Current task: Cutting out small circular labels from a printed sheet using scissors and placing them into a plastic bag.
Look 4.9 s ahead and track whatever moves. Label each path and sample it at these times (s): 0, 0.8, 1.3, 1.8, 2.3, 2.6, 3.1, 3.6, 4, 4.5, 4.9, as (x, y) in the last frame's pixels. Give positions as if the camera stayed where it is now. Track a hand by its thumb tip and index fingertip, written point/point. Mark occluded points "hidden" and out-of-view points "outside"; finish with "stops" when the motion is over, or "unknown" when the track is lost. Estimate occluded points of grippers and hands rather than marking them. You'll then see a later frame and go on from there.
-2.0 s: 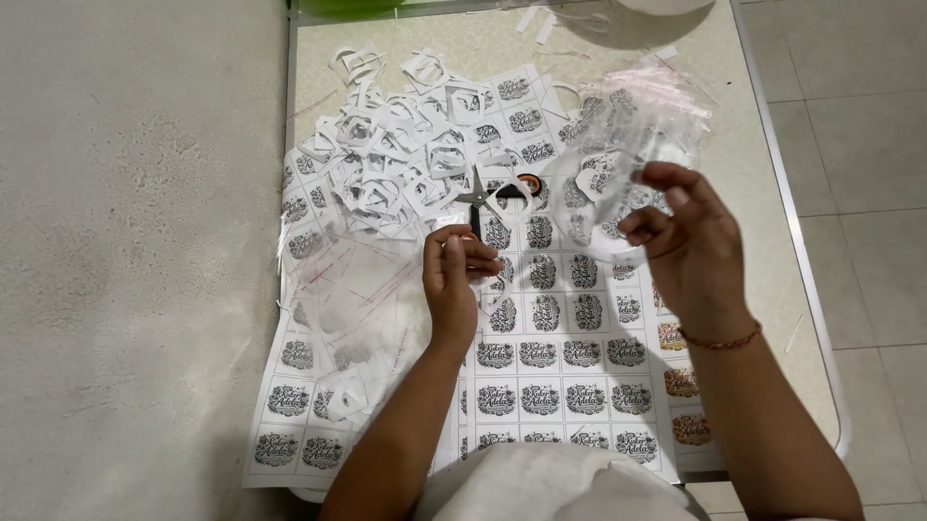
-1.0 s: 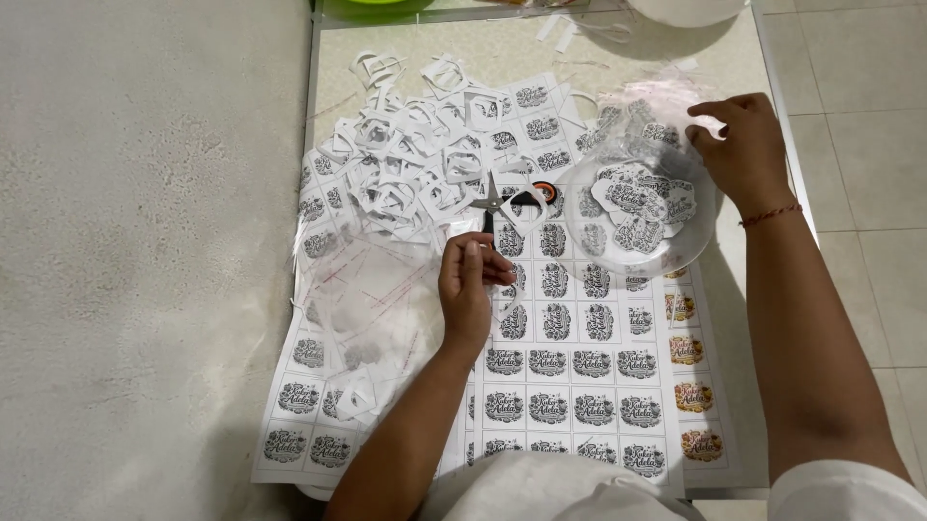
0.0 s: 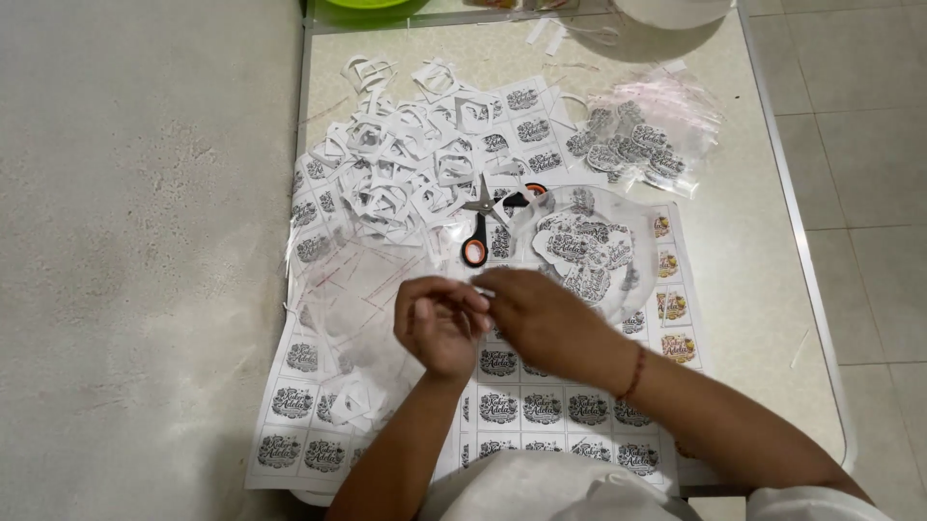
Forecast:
small clear plastic bag: hidden hidden hidden hidden hidden hidden (426, 316) (467, 274) (498, 261) (481, 230) (471, 245)
left hand: (415, 299)/(452, 286) (330, 330)/(377, 313) (401, 329)/(441, 309) (301, 389)/(371, 353) (426, 268)/(484, 268) (424, 243)/(481, 247) (398, 270)/(464, 281) (379, 224)/(381, 219) (493, 270)/(489, 231) (469, 218)/(471, 219) (460, 222)/(449, 229)
right hand: (494, 319)/(481, 305) (453, 419)/(437, 371) (459, 436)/(439, 394) (441, 419)/(413, 352) (461, 399)/(444, 375) (452, 416)/(448, 384) (451, 405)/(430, 386) (495, 314)/(498, 245) (563, 244)/(533, 223) (572, 242)/(562, 214) (562, 276)/(559, 247)

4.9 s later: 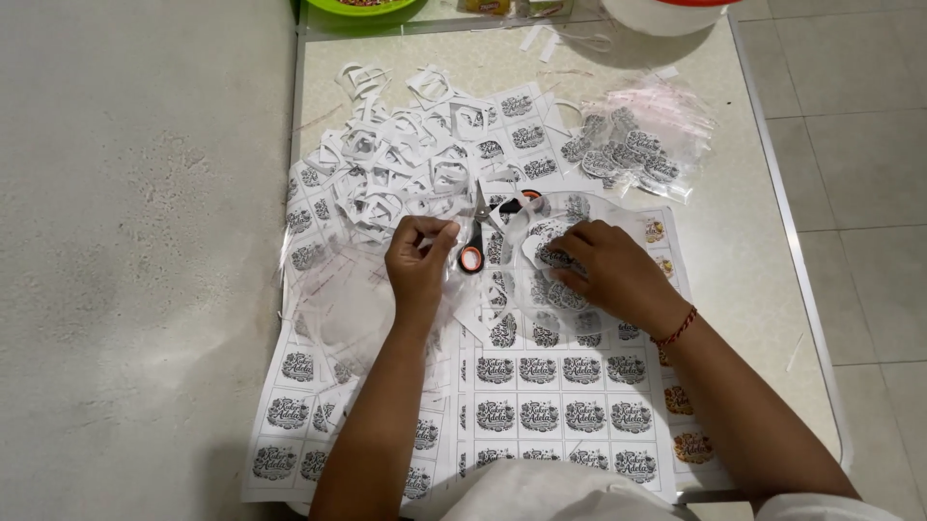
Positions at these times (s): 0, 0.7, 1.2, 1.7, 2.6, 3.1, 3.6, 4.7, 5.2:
small clear plastic bag: (468, 246) (485, 256) (493, 260) (491, 265) (507, 271) (505, 269) (505, 273) (510, 278) (528, 276)
cut-out printed paper label: hidden (600, 234) (608, 202) (604, 202) (534, 243) (527, 223) (508, 240) (499, 252) (508, 261)
left hand: (457, 223)/(446, 231) (470, 231)/(462, 237) (476, 232)/(472, 239) (474, 233)/(470, 239) (497, 244)/(496, 246) (490, 242)/(488, 243) (490, 246)/(490, 244) (483, 252)/(451, 194) (497, 263)/(459, 198)
right hand: (559, 276)/(554, 248) (587, 223)/(583, 217) (625, 197)/(628, 188) (600, 211)/(604, 196) (535, 234)/(537, 235) (541, 223)/(534, 219) (522, 247)/(517, 243) (523, 251)/(513, 249) (517, 274)/(512, 256)

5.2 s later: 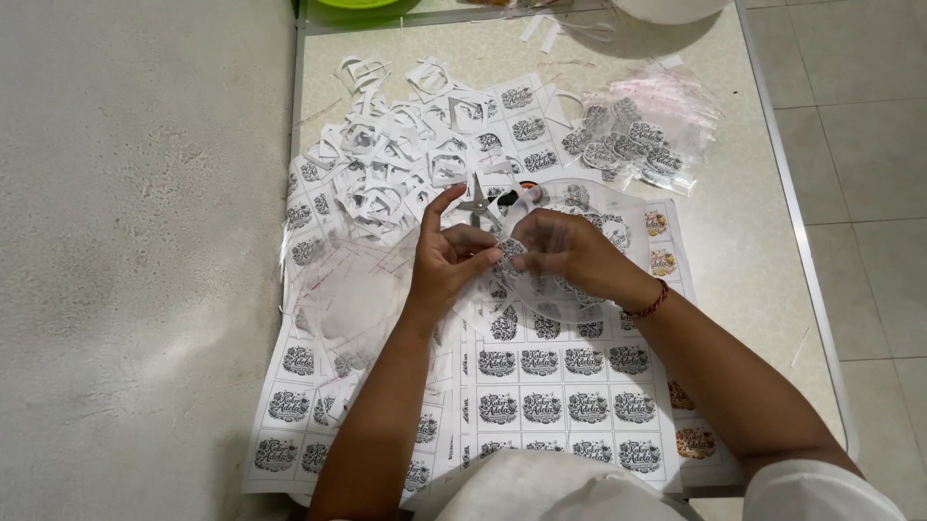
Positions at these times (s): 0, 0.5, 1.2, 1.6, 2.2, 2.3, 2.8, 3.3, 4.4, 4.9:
small clear plastic bag: (530, 269) (540, 260) (545, 259) (546, 257) (549, 253) (550, 250) (549, 256) stops
cut-out printed paper label: (510, 255) (521, 224) (521, 238) (514, 245) (510, 246) (512, 242) (510, 248) stops
left hand: (498, 256)/(459, 191) (494, 249)/(502, 244) (498, 252)/(499, 244) (501, 254)/(497, 248) (503, 257)/(500, 250) (499, 252)/(498, 247) (504, 256)/(505, 254) stops
right hand: (518, 268)/(514, 249) (526, 228)/(532, 230) (519, 250)/(521, 239) (517, 263)/(524, 249) (520, 248)/(520, 244) (522, 244)/(524, 244) (518, 252)/(523, 248) (519, 248)/(518, 244) (517, 252)/(519, 250) (518, 255)/(523, 250)

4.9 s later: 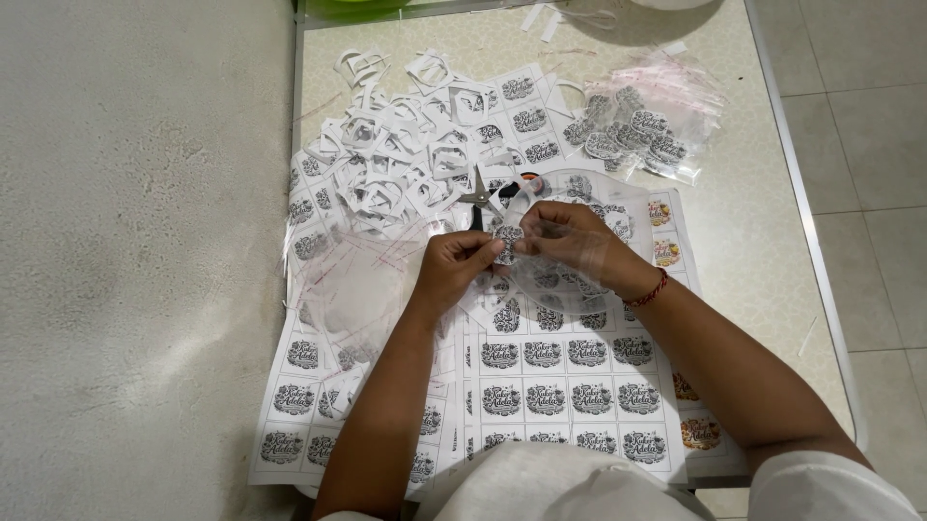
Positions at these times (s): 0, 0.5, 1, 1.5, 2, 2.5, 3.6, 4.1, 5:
small clear plastic bag: (550, 249) (475, 211) (632, 127) (638, 133) stops
cut-out printed paper label: (507, 245) (436, 198) (606, 136) (633, 157) stops
small clear plastic bag: hidden hidden hidden hidden hidden (410, 305) (405, 306) (467, 254) (548, 239)
left hand: (502, 245)/(507, 250) (424, 206)/(435, 206) (433, 212)/(469, 201) (340, 214)/(397, 199) (326, 215)/(380, 189) (190, 261)/(213, 218) (345, 295)/(350, 287) (499, 268)/(483, 241) (370, 285)/(377, 271)
right hand: (519, 246)/(524, 242) (533, 217)/(525, 189) (637, 130)/(643, 117) (657, 136)/(689, 75) (447, 382)/(431, 361) (430, 398)/(411, 345) (431, 356)/(422, 328) (486, 284)/(472, 230) (561, 202)/(547, 186)

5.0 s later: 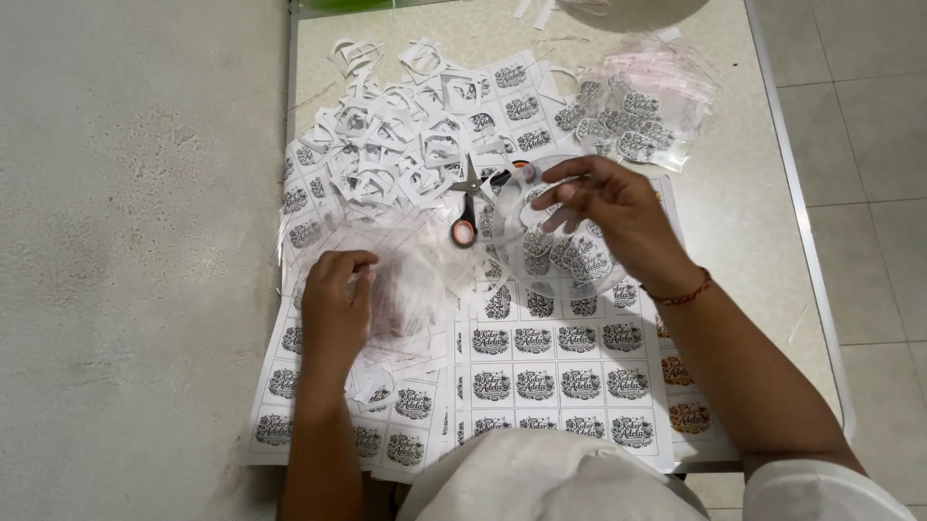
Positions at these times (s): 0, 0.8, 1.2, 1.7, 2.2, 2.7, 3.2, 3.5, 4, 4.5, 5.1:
small clear plastic bag: (547, 229) (509, 244) (506, 222) (499, 217) (506, 219) (504, 221) (505, 220) (504, 220) (508, 222) stops
cut-out printed paper label: hidden hidden hidden hidden hidden hidden (548, 203) (544, 193) (525, 188) (520, 199) (522, 202)
left hand: (369, 277)/(376, 263) (509, 215)/(498, 186) (487, 206)/(482, 206) (464, 197)/(461, 198) (476, 203)/(474, 202) (482, 206)/(479, 205) (470, 199)/(468, 198) (479, 204)/(476, 203) (484, 205)/(479, 205) stops
right hand: (560, 191)/(546, 175) (542, 204)/(532, 193) (548, 202)/(541, 194) (563, 224)/(552, 202) (552, 230)/(549, 196) (567, 228)/(551, 204) (559, 206)/(546, 184) (564, 195)/(557, 181) (550, 200)/(536, 188) (541, 216)/(532, 202) (542, 213)/(534, 204)

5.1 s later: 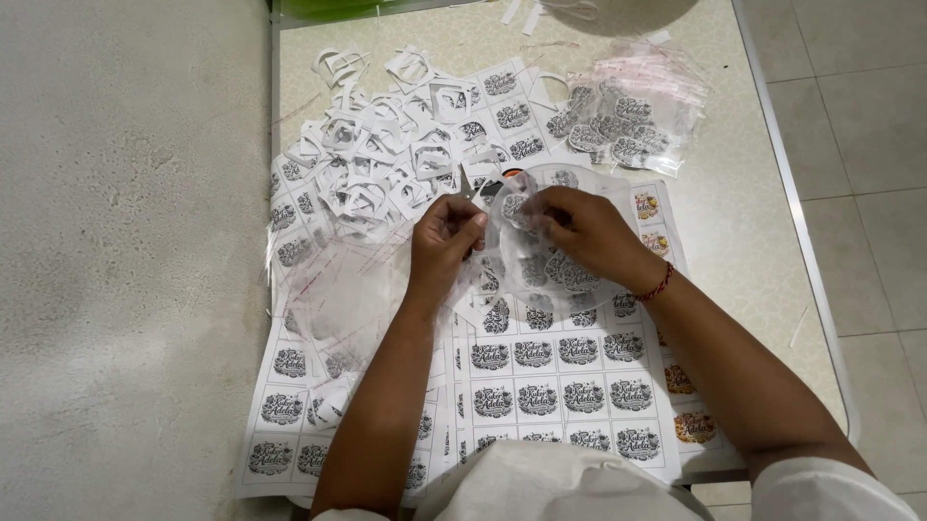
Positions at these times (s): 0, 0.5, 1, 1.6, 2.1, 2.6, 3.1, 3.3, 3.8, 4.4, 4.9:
small clear plastic bag: (505, 233) (508, 238) (508, 238) (509, 238) (513, 238) (515, 238) (517, 238) stops
cut-out printed paper label: (517, 210) (529, 195) (549, 195) (546, 206) (527, 212) (527, 214) (523, 218) (523, 219) (524, 212) (525, 220) (534, 195)
left hand: (483, 216)/(479, 215) (489, 220)/(486, 218) (486, 218)/(486, 216) (486, 218)/(485, 216) (489, 219)/(487, 215) (491, 218)/(487, 215) (492, 220)/(488, 216) (491, 220)/(487, 216) (491, 220)/(489, 216) (496, 225)/(497, 221) (495, 223)/(500, 225)
right hand: (537, 221)/(529, 211) (552, 197)/(539, 189) (579, 168)/(566, 192) (578, 167)/(562, 203) (563, 186)/(547, 190) (559, 198)/(547, 196) (543, 213)/(537, 203) (546, 223)/(538, 207) (544, 216)/(537, 213) (540, 224)/(528, 214) (550, 208)/(550, 211)

